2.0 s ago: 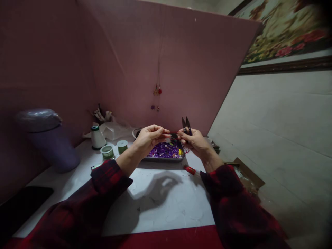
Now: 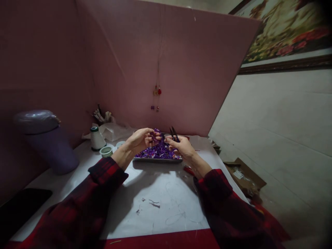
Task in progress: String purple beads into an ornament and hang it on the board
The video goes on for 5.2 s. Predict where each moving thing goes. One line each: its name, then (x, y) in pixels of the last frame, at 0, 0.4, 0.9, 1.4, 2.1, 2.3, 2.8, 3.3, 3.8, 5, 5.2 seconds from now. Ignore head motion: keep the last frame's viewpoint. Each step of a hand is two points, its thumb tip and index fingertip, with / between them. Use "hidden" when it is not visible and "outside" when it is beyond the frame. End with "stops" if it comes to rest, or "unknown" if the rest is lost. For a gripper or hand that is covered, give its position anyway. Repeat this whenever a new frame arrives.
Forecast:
black thread snips: (175, 136) (174, 134) (177, 136) (174, 138) (173, 139) (174, 138) (172, 140) (167, 145) (166, 146) (168, 148) (170, 148)
purple bead bracelet: (158, 135) (161, 138) (166, 139) (163, 143) (164, 146) (162, 148) (158, 146) (155, 143) stops
left hand: (154, 132)/(156, 132) (157, 133)/(160, 132) (161, 136)/(164, 136) (162, 141)/(162, 143) (164, 144)/(164, 145) (162, 146)/(162, 147) (161, 142)/(163, 143) (156, 139)/(159, 139) (158, 139)/(160, 141) (160, 144)/(161, 141) (161, 141)/(161, 140)
right hand: (167, 139)/(166, 139) (167, 139)/(169, 140) (171, 137)/(170, 140) (167, 140)/(168, 143) (166, 141)/(168, 145) (166, 141)/(169, 146) (169, 133)/(167, 142) (164, 138)/(162, 148) (165, 138)/(162, 151) (165, 138)/(161, 149) (166, 137)/(163, 147)

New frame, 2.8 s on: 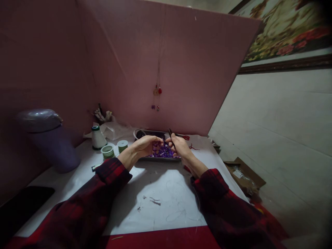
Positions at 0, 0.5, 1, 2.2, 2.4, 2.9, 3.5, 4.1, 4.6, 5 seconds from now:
black thread snips: (172, 139) (167, 144) (167, 145) (168, 147) (170, 147) (171, 146) (171, 138) (168, 140) stops
purple bead bracelet: (158, 145) (155, 142) (156, 141) (157, 140) (157, 141) (158, 142) (152, 138) (154, 141) (158, 145) (155, 145)
left hand: (161, 141)/(163, 142) (157, 138)/(159, 137) (158, 138)/(161, 139) (161, 142)/(161, 140) (161, 140)/(162, 139) (162, 142)/(164, 142) (152, 133)/(154, 133) (155, 136)/(157, 137) (159, 144)/(164, 138) (157, 141)/(160, 138)
right hand: (170, 132)/(167, 141) (165, 137)/(163, 147) (166, 137)/(162, 149) (165, 137)/(162, 148) (166, 136)/(164, 145) (167, 136)/(166, 145) (164, 139)/(168, 144) (162, 144)/(167, 146) stops

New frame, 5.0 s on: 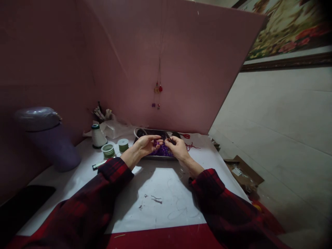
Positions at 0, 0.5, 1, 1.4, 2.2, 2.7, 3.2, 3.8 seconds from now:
black thread snips: (170, 139) (171, 138) (170, 145) (170, 143) (169, 144) (196, 130) (201, 134) (200, 134)
left hand: (158, 139)/(161, 137) (155, 134)/(159, 133) (159, 146)/(166, 136) (160, 145)/(164, 138) (162, 147)/(166, 141) (155, 144)/(158, 142) (157, 143)/(158, 142) (169, 169)/(174, 169)
right hand: (164, 140)/(166, 143) (166, 140)/(166, 140) (165, 145)/(163, 146) (166, 144)/(164, 145) (165, 146)/(163, 146) (191, 129)/(189, 131) (198, 135)/(196, 137) (195, 135)/(195, 136)

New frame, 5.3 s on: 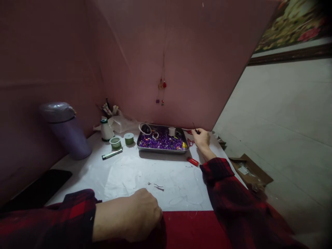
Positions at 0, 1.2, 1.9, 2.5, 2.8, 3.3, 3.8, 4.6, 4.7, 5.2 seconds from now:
black thread snips: (197, 130) (182, 132) (171, 134) (176, 133) (175, 133) (177, 129) (179, 132) (171, 137) stops
white bead bracelet with red cord: (155, 135) hidden (163, 130) (163, 127) (162, 127) (166, 131) (171, 137) (163, 135) stops
left hand: (146, 226)/(149, 227) (156, 137)/(157, 137) (161, 126)/(165, 126) (160, 124)/(164, 125) (158, 124)/(163, 125) (163, 129)/(166, 129) (173, 138)/(170, 137) (165, 131)/(164, 131) stops
right hand: (193, 130)/(192, 132) (181, 131)/(180, 132) (172, 126)/(168, 136) (176, 123)/(172, 134) (175, 124)/(170, 134) (168, 131)/(172, 134) (171, 133)/(173, 136) (170, 129)/(167, 140) stops

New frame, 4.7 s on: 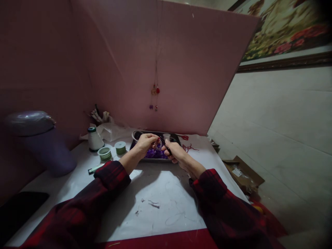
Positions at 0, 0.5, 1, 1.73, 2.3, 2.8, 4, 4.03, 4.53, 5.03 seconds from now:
black thread snips: (166, 145) (166, 146) (167, 147) (168, 149) (170, 144) (170, 140) (201, 130) (199, 130) (169, 139) (188, 130)
left hand: (159, 139)/(159, 139) (160, 139)/(159, 138) (160, 140)/(160, 139) (160, 139)/(159, 139) (159, 140)/(158, 140) (165, 142)/(162, 142) (156, 140)/(155, 139) (156, 140)/(155, 139) (164, 142)/(160, 141) (160, 144)/(160, 142)
right hand: (164, 138)/(162, 149) (164, 138)/(161, 150) (165, 137)/(162, 147) (164, 137)/(163, 146) (167, 136)/(166, 144) (164, 140)/(165, 143) (192, 130)/(193, 132) (191, 131)/(192, 132) (164, 143)/(165, 143) (182, 131)/(181, 133)

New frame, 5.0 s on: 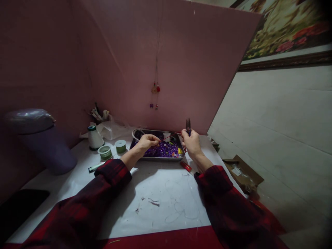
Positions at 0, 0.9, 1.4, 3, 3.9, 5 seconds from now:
black thread snips: (189, 129) (197, 136) (191, 131) (183, 135) (167, 145) (163, 147)
left hand: (161, 143)/(160, 141) (156, 146)/(158, 145) (153, 129)/(151, 131) (168, 148)/(173, 147) (153, 136)/(156, 137) (154, 138)/(156, 140)
right hand: (183, 130)/(181, 132) (194, 137)/(194, 135) (190, 133)/(189, 131) (183, 136)/(181, 134) (164, 135)/(161, 144) (162, 138)/(159, 148)

